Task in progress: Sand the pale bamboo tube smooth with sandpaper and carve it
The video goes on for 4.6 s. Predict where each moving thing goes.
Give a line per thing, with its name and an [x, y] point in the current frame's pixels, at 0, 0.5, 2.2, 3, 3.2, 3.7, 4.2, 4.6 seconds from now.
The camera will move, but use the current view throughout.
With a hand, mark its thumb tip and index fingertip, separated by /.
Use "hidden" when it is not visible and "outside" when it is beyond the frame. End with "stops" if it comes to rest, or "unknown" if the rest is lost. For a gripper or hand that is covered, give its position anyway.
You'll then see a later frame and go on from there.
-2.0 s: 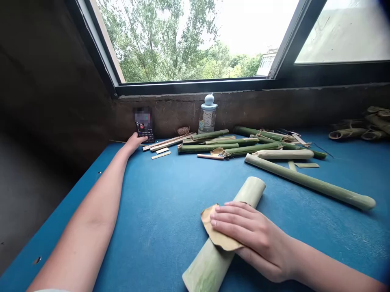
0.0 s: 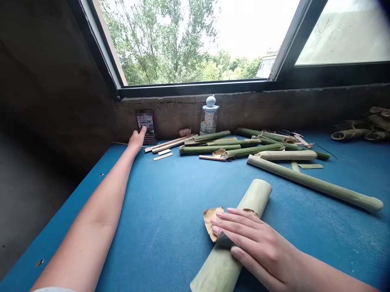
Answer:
pale bamboo tube: [236, 234] [243, 237] [237, 234] [251, 258] [245, 243] [223, 202] [243, 220] outside
sandpaper sheet: [227, 225] [246, 197] [243, 197] [257, 190] [269, 178] [286, 178] [279, 184] hidden
right hand: [237, 244]/[214, 225] [256, 221]/[237, 203] [250, 216]/[229, 205] [267, 199]/[249, 191] [280, 175]/[252, 176] [287, 162]/[278, 162] [295, 168]/[278, 169] unknown

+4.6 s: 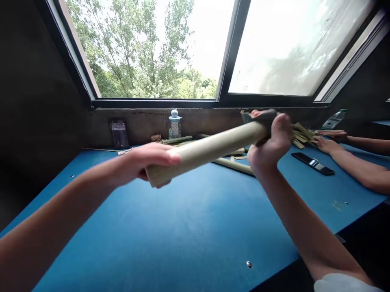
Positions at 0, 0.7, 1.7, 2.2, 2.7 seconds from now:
pale bamboo tube: [208, 149] [152, 126] [214, 124] [196, 133] [198, 139]
sandpaper sheet: [260, 122] [194, 123] [237, 103] [218, 117] [211, 113]
left hand: [177, 154]/[180, 171] [98, 92]/[118, 109] [182, 159]/[179, 146] [174, 157]/[164, 151] [180, 208]/[185, 173]
right hand: [286, 114]/[264, 118] [198, 115]/[197, 116] [243, 100]/[240, 93] [228, 100]/[216, 106] [219, 107]/[214, 107]

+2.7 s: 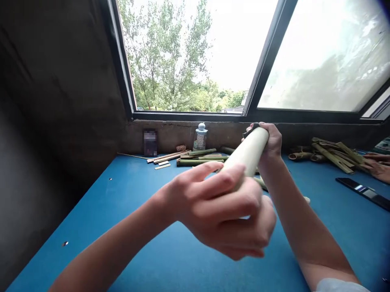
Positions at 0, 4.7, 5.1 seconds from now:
pale bamboo tube: [247, 159] [232, 151] [196, 196]
sandpaper sheet: [253, 131] [284, 127] [209, 186]
left hand: [258, 241]/[245, 198] [183, 148]/[185, 160] [165, 177]/[163, 182]
right hand: [261, 126]/[257, 125] [278, 127]/[276, 132] [202, 184]/[198, 186]

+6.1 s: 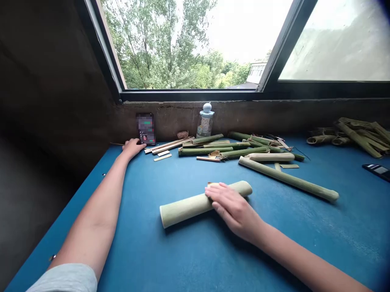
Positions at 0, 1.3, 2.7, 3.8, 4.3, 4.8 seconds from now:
pale bamboo tube: [207, 202] [211, 208] [212, 208] [191, 225] [178, 229] [177, 224]
sandpaper sheet: [218, 192] [226, 193] [220, 194] [225, 195] [220, 197] [220, 197]
left hand: [146, 144]/[141, 141] [150, 145]/[141, 142] [153, 142]/[140, 141] [146, 140]/[136, 132] [142, 138]/[142, 138] [143, 142]/[143, 138]
right hand: [217, 202]/[206, 193] [225, 206]/[212, 196] [223, 208]/[210, 192] [221, 208]/[210, 198] [223, 214]/[211, 200] [218, 204]/[209, 198]

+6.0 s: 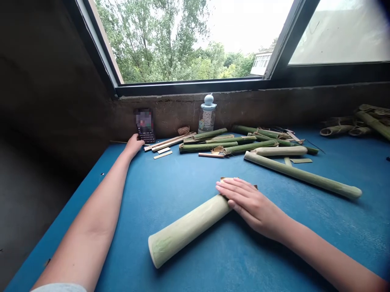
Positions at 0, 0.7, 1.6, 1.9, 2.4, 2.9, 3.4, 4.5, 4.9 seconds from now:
sandpaper sheet: [235, 187] [234, 187] [225, 192] [223, 195] [226, 190] [223, 192] [223, 193] [236, 183] [236, 182]
left hand: [144, 142]/[143, 135] [149, 143]/[143, 135] [140, 135]/[142, 136] [141, 134]/[142, 136] [152, 130]/[139, 133] [143, 128]/[143, 133] [139, 130]/[142, 134] stops
right hand: [230, 202]/[215, 190] [230, 203]/[214, 191] [225, 213]/[208, 199] [224, 217]/[206, 203] [223, 210]/[207, 196] [221, 216]/[205, 203] [224, 212]/[207, 199] [232, 196]/[217, 184] [232, 196]/[218, 185]

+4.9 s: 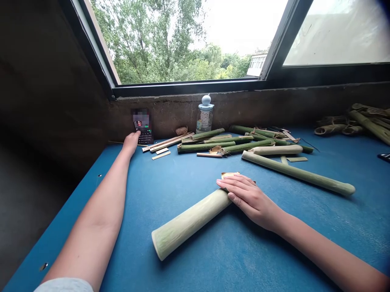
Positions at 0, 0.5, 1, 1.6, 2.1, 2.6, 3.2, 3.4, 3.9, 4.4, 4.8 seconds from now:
pale bamboo tube: [204, 213] [204, 212] [204, 215] [205, 216] [205, 211] [207, 221] [204, 219] [208, 221] [209, 218] [206, 215] [205, 209]
sandpaper sheet: [235, 182] [235, 182] [233, 185] [228, 188] [237, 180] [225, 195] [236, 184] [223, 199] [219, 197] [231, 185] [233, 178]
left hand: [139, 131]/[142, 136] [149, 138]/[140, 134] [149, 131]/[139, 133] [150, 131]/[140, 133] [152, 143]/[138, 132] [151, 143]/[138, 132] [141, 139]/[141, 135] [137, 137]/[138, 133] stops
right hand: [230, 195]/[216, 184] [229, 195]/[215, 184] [228, 200]/[214, 187] [229, 203]/[213, 190] [232, 195]/[218, 184] [222, 212]/[207, 196] [225, 205]/[211, 193] [221, 218]/[204, 204] [221, 213]/[204, 202] [224, 198]/[212, 192] [225, 196]/[213, 188]

